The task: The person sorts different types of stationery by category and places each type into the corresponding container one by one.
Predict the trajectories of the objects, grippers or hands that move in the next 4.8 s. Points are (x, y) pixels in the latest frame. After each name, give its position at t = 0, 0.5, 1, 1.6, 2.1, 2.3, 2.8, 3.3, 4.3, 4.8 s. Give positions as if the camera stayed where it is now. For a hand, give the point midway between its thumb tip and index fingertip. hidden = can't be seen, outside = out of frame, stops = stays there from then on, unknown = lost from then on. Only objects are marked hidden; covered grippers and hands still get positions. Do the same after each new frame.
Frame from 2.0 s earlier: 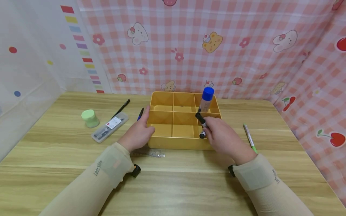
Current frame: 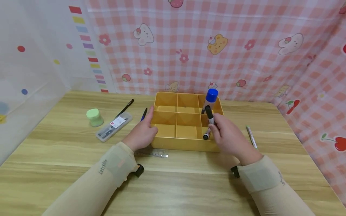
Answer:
white marker with black cap: (211, 119) (215, 114) (218, 106) (220, 105) (222, 106) (223, 106) (230, 102) (230, 102) (207, 118) (206, 124)
right hand: (207, 125) (210, 119) (213, 111) (215, 108) (215, 108) (217, 107) (222, 100) (222, 99) (201, 121) (200, 127)

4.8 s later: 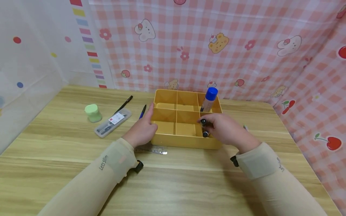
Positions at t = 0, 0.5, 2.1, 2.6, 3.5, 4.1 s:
white marker with black cap: (205, 122) (206, 131) stops
green and white pen: (246, 128) hidden (249, 135) (245, 124) (228, 131) (219, 135)
right hand: (199, 125) (211, 115) (241, 129) (236, 115) (212, 120) (207, 126)

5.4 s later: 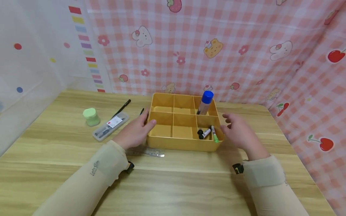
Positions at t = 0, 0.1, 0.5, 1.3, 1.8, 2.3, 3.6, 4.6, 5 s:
short clear plastic ruler: (148, 151) (148, 151) (148, 151) (147, 149) (139, 128) (168, 123) (181, 135) (174, 133) (174, 133)
left hand: (152, 113) (147, 115) (133, 145) (132, 143) (124, 131) (150, 120) (176, 136) (135, 137) (133, 150)
right hand: (218, 119) (218, 121) (213, 124) (215, 124) stops

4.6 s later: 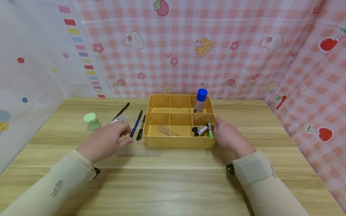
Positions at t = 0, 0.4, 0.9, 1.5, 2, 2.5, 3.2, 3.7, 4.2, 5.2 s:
long clear plastic ruler: (140, 154) (140, 154) (141, 154) (140, 156) (142, 151) (147, 128) (155, 124) (149, 123) (148, 124) (156, 124)
left hand: (132, 137) (131, 150) (131, 151) (129, 152) (124, 149) (129, 132) (134, 127) (132, 125) (133, 126) (143, 124)

